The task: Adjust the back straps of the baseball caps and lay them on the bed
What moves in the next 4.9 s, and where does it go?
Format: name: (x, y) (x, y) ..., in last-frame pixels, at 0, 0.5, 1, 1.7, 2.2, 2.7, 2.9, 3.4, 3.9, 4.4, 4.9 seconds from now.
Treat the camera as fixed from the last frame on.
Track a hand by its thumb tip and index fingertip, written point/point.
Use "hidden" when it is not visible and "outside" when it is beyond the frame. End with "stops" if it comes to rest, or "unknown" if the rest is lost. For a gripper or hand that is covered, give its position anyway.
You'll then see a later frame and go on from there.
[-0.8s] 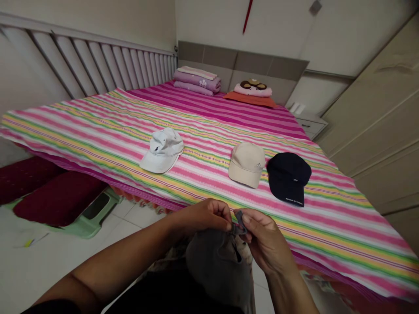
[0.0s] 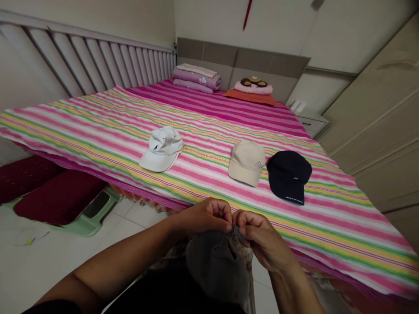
left hand: (235, 230)/(229, 225) (234, 230)/(230, 228) (233, 228)/(231, 227) (236, 226)/(231, 220) (234, 220)/(230, 216) (234, 224)/(229, 224) (232, 222)/(228, 222) (233, 223)/(229, 222) (220, 215)/(217, 217) (218, 205)/(217, 208) (234, 215)/(231, 224)
right hand: (240, 231)/(244, 233) (238, 234)/(244, 235) (239, 232)/(246, 236) (237, 227)/(244, 232) (233, 229)/(233, 224) (231, 230)/(231, 224) (231, 229)/(231, 222) (231, 228)/(231, 223) (232, 229)/(238, 230) (232, 229)/(235, 229) (234, 222)/(234, 215)

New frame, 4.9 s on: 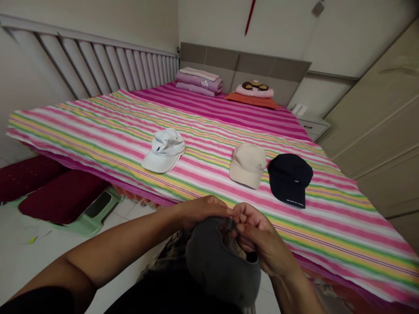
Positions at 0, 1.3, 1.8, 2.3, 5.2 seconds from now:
gray baseball cap with white lettering: (221, 263) (220, 221) (203, 205) (198, 206) (201, 200)
left hand: (235, 216)/(232, 225) (168, 189)/(185, 196) unknown
right hand: (235, 223)/(235, 216) (273, 171)/(259, 170) (230, 171)/(221, 177) (231, 190)/(223, 187) (224, 200)/(216, 192)

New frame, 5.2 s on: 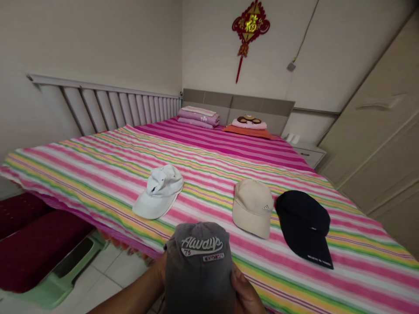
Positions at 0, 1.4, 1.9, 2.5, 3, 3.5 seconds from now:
gray baseball cap with white lettering: (200, 266) (211, 192) stops
left hand: (191, 235)/(196, 244) (200, 187)/(201, 190) (216, 180)/(215, 181) (222, 181)/(220, 181) (222, 175)/(223, 173) (221, 172)/(222, 171)
right hand: (231, 271)/(219, 252) (220, 201)/(217, 203) (212, 220)/(208, 212) (215, 212)/(211, 204) stops

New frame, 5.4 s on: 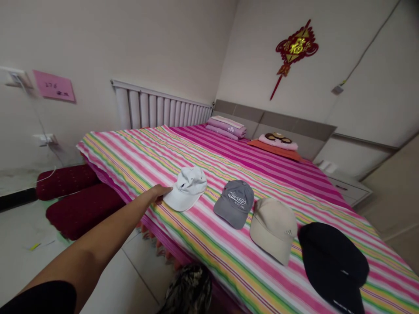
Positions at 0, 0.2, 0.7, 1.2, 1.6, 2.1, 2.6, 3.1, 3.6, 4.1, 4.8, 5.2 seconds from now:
pale blue baseball cap with brass buckle: (187, 188) (187, 187) (188, 188) (195, 182) (224, 216) outside outside outside outside outside outside outside
left hand: (175, 188)/(168, 194) (173, 190)/(168, 195) (170, 194)/(166, 201) (176, 184)/(179, 180) (196, 249)/(204, 229) (202, 283)/(219, 291) (238, 282)/(243, 286) (251, 294)/(250, 297) outside (269, 311)/(259, 302) (250, 284)/(253, 285) (250, 285)/(254, 291)

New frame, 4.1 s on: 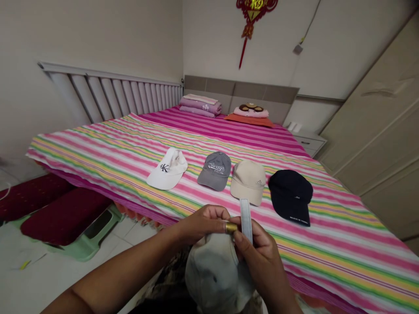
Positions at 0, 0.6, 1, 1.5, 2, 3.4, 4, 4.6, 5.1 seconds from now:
pale blue baseball cap with brass buckle: (216, 273) (212, 268) (211, 268) (211, 269) (216, 271) (225, 262) (222, 265) stops
left hand: (231, 226)/(227, 226) (218, 215)/(222, 217) (218, 216)/(223, 221) (220, 216)/(225, 221) (225, 221)/(227, 221) (237, 232)/(244, 217) (238, 232)/(239, 222) (227, 235)/(233, 224) (231, 235)/(235, 226)
right hand: (236, 229)/(229, 221) (244, 227)/(247, 244) (241, 229)/(245, 246) (238, 229)/(240, 247) (239, 232)/(240, 244) (253, 221)/(257, 233) (247, 228)/(246, 235) (243, 229)/(243, 237) (242, 226)/(243, 235)

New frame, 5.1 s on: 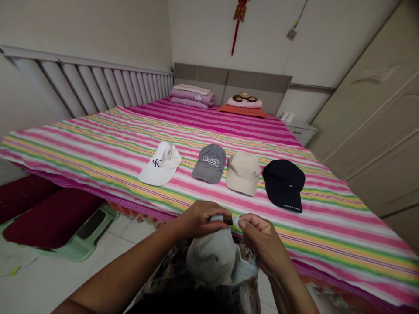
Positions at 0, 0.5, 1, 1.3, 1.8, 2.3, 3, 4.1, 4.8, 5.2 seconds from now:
left hand: (227, 228)/(231, 219) (221, 221)/(228, 215) (220, 224)/(230, 217) (220, 224)/(230, 216) (221, 222)/(233, 214) (222, 227)/(233, 213) (224, 229)/(223, 220) (224, 231)/(224, 216) (224, 234)/(227, 218) (226, 230)/(229, 216)
right hand: (239, 219)/(240, 228) (234, 217)/(239, 229) (231, 219)/(234, 229) (232, 218)/(234, 228) (231, 217)/(234, 228) (231, 217)/(231, 227) (228, 219)/(231, 230) (231, 220)/(232, 231) (229, 223)/(231, 234) (231, 224)/(229, 231)

